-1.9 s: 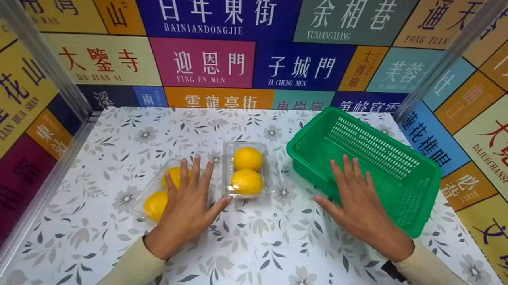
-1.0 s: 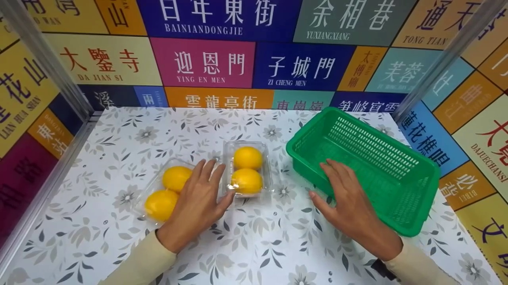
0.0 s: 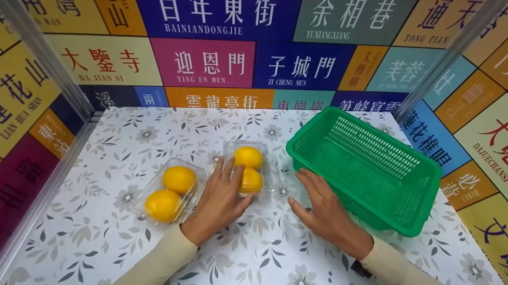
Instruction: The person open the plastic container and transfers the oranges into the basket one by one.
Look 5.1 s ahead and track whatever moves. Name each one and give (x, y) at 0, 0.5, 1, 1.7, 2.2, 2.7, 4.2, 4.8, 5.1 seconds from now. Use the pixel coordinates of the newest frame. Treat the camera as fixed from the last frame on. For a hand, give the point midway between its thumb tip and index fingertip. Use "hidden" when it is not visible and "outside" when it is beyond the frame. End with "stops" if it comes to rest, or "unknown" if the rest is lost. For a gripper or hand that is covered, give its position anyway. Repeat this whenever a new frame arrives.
left hand: (254, 176) (262, 178) (262, 179) (262, 180) (262, 180) (262, 179) (262, 179) (262, 181) (262, 184)
right hand: (297, 183) (294, 182) (291, 175) (285, 166) (283, 159) (279, 155) (272, 143) (273, 146) (275, 150)

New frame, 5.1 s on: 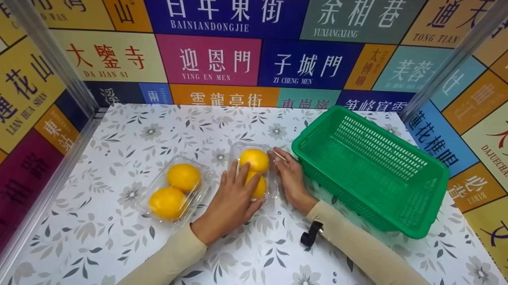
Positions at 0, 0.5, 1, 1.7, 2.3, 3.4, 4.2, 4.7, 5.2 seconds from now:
clear plastic clamshell container: (253, 173) (255, 180) (256, 186) (259, 192) (263, 196) (267, 203) (265, 202) (266, 202) (270, 202)
orange: (256, 186) (256, 193) (255, 200) (255, 205) (254, 205) (252, 201) stops
left hand: (267, 183) (266, 194) (267, 202) (273, 204) (276, 210) (277, 211) (273, 209) (272, 210) (278, 211)
right hand: (280, 149) (284, 158) (288, 168) (294, 177) (299, 192) (298, 212) (293, 205) (293, 205) (299, 206)

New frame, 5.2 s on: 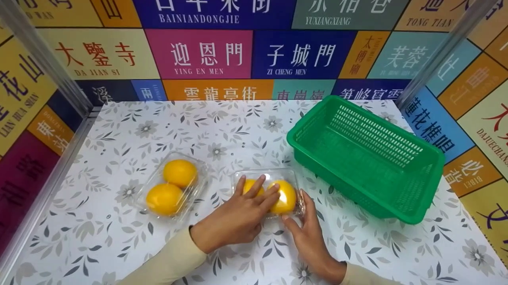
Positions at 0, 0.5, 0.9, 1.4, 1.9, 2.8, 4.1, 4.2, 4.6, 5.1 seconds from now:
left hand: (275, 203) (276, 203) (276, 203) (276, 202) (276, 203) (270, 203) (260, 172) (258, 167) (249, 154) (241, 141)

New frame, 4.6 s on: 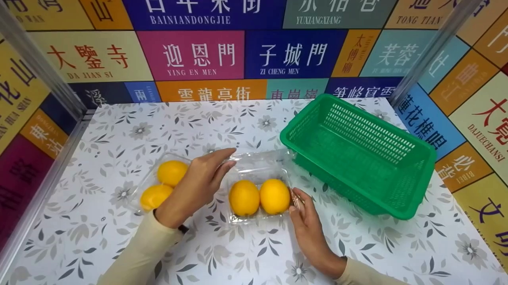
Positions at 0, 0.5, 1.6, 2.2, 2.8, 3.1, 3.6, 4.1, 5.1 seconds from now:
clear plastic clamshell container: (259, 188) (257, 184) (254, 177) (253, 177) (253, 177) stops
left hand: (241, 153) (233, 141) (224, 146) (226, 152) (227, 157) (229, 162) (229, 166) (228, 168) (232, 184)

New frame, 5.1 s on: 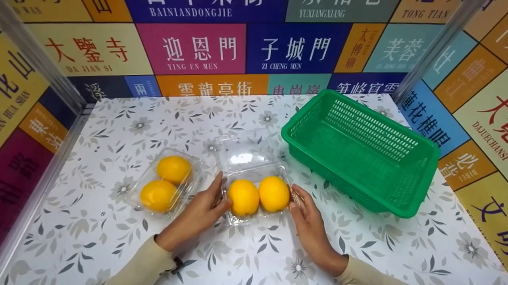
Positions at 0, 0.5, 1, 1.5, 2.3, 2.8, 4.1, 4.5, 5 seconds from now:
right hand: (297, 190) (296, 190) (297, 190) (297, 190) (295, 190) (295, 187) (276, 197) (269, 195) (262, 195)

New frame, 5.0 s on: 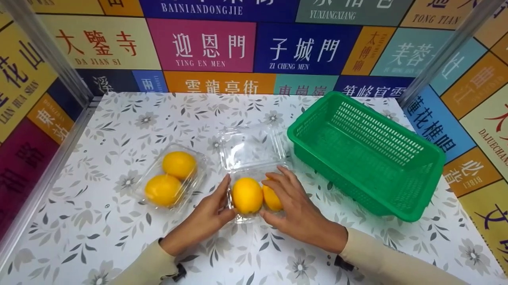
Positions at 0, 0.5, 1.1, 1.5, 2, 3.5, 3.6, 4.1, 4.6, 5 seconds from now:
orange: (248, 196) (248, 196) (248, 196) (247, 195) (246, 194) (267, 181) (268, 182) (274, 179) (280, 169) (287, 156)
right hand: (266, 193) (261, 192) (254, 191) (250, 191) (249, 192) (271, 180) (273, 181) (279, 178) (285, 168) (291, 155)

